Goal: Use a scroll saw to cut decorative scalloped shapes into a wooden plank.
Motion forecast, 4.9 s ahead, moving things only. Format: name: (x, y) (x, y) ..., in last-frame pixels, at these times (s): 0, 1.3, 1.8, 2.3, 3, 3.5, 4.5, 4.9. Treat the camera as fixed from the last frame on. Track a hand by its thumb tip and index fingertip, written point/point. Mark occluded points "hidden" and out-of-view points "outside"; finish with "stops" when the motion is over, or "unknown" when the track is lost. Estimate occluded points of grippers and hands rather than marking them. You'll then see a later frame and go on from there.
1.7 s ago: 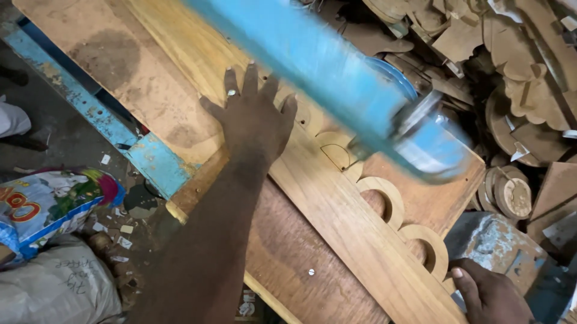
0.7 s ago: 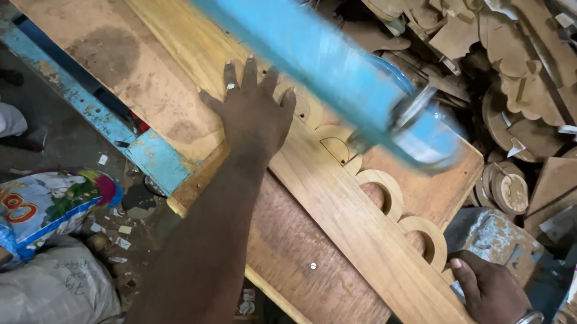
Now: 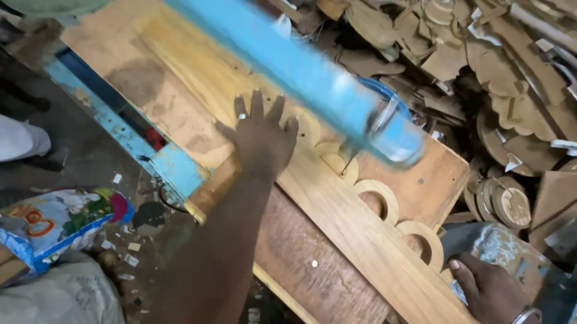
long scalloped wooden plank: (321, 193) (321, 190) (314, 194) (307, 186) (304, 187) (301, 187) stops
left hand: (293, 118)/(279, 93) (291, 119)/(277, 96) (293, 122)/(283, 96) (289, 117)/(280, 99) (296, 108)/(282, 92) (296, 107)/(281, 92) stops
right hand: (452, 261)/(456, 267) (457, 258)/(457, 263) (441, 279)/(438, 282) (426, 290)/(424, 291) (412, 303)/(410, 304) (407, 307)/(406, 307) (396, 311)/(397, 312) (394, 310)/(394, 313)

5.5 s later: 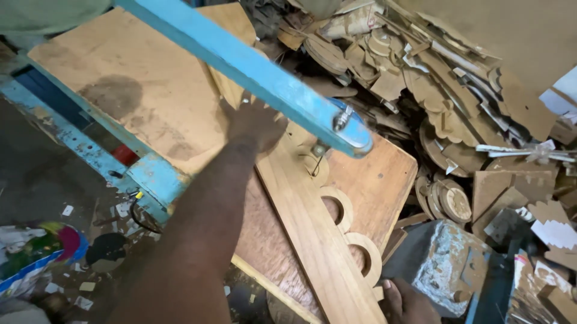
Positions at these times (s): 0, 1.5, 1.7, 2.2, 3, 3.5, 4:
long scalloped wooden plank: (292, 184) (321, 198) (323, 198) (330, 197) stops
left hand: (285, 117)/(278, 101) (279, 185)/(240, 172) (279, 190)/(239, 181) (304, 228)/(258, 227) (318, 250)/(268, 258) (311, 263)/(256, 260) (256, 306)/(204, 313)
right hand: (386, 282)/(383, 285) (412, 144)/(414, 126) (380, 178)/(370, 147) (366, 145)/(354, 128) (347, 131)/(331, 120) (355, 136)/(347, 126) (351, 129)/(346, 115)

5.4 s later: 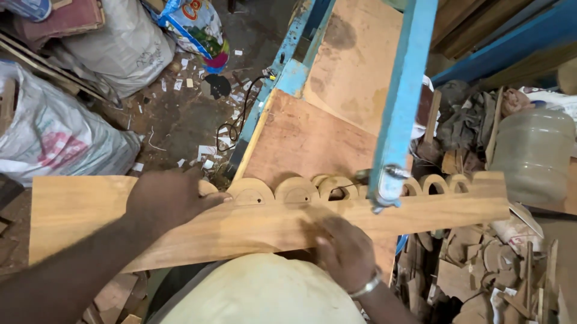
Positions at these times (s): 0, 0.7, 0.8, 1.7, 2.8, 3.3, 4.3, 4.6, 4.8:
long scalloped wooden plank: (332, 219) (327, 208) (326, 206) (331, 205) (347, 210) (360, 217) (344, 214) (341, 216) (332, 210)
small half-round wood offcut: (320, 180) hidden hidden hidden (346, 243) (368, 266) hidden hidden hidden
left hand: (226, 200)/(191, 188) (228, 203)/(197, 194) (229, 202)/(197, 194) (231, 202)/(198, 194) (279, 221)/(281, 184) (350, 278)/(369, 259) (284, 243)/(294, 205) (276, 250)/(287, 192) (276, 248)/(287, 190)
right hand: (321, 237)/(325, 220) (275, 166)/(292, 156) (275, 165)/(291, 152) (313, 141)/(318, 131) (356, 255)/(359, 243) (365, 276)/(378, 274) (454, 280)/(465, 275) (394, 238)/(416, 229) (371, 222)/(400, 213)

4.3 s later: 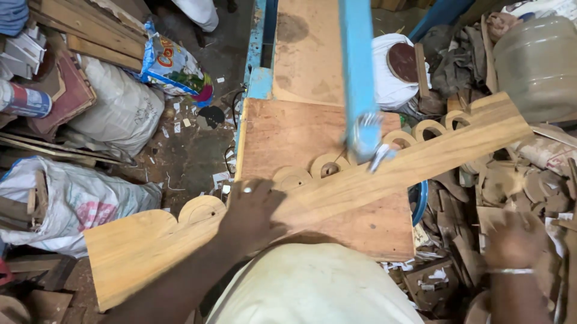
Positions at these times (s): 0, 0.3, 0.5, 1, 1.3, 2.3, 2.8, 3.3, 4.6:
left hand: (289, 232)/(287, 195) (286, 241)/(280, 186) (285, 238)/(279, 185) (313, 172)/(327, 169) (313, 177)/(328, 173) (313, 181)/(334, 172) (318, 181)/(332, 175) (312, 177)/(333, 168) (232, 229)/(222, 198)
right hand: (482, 215)/(493, 205) (409, 195)/(430, 178) (379, 187)/(408, 169) (379, 187)/(406, 167) (379, 187)/(406, 168) (380, 189)/(407, 169) (382, 188)/(408, 170) (381, 187)/(407, 168) (390, 172)/(394, 148)

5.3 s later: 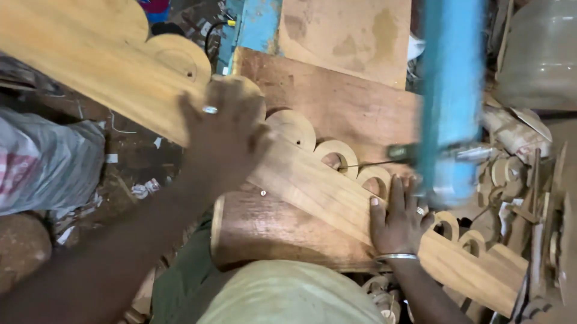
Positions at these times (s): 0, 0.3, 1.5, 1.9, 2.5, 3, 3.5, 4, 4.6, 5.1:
left hand: (270, 135)/(257, 104) (278, 135)/(269, 96) (276, 135)/(263, 98) (277, 131)/(267, 96) (276, 133)/(268, 96) (277, 134)/(270, 95) (277, 137)/(269, 103) (276, 137)/(267, 103) stops
right hand: (372, 201)/(396, 178) (366, 203)/(392, 178) (357, 208)/(383, 185) (359, 207)/(385, 184) (364, 205)/(389, 181) (365, 202)/(388, 177) (363, 206)/(387, 181) (365, 205)/(389, 182) (369, 198)/(391, 175) (376, 194)/(395, 175)

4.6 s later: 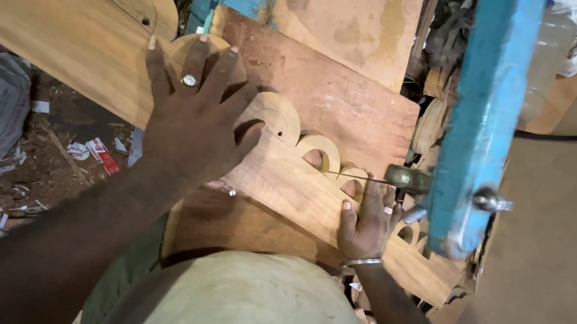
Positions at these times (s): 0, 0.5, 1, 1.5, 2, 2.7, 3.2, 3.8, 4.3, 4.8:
long scalloped wooden plank: (299, 184) (307, 185) (313, 183) (315, 182) (314, 184) (315, 183) (317, 181) (317, 182) (309, 187) (300, 195)
left hand: (258, 129)/(251, 83) (260, 131)/(250, 88) (261, 134)/(248, 96) (262, 136)/(247, 99) (260, 139)/(246, 101) (260, 138)/(246, 101) (262, 138)/(247, 101) (261, 138)/(247, 100) (262, 142)/(250, 101) (275, 136)/(270, 97)
right hand: (346, 204)/(372, 182) (353, 200)/(375, 181) (359, 194)/(375, 176) (361, 191)/(376, 173) (361, 192)/(381, 170) (362, 189)/(378, 169) (365, 187)/(384, 165) (364, 187)/(383, 169) (355, 201)/(376, 174) (345, 224)/(373, 203)

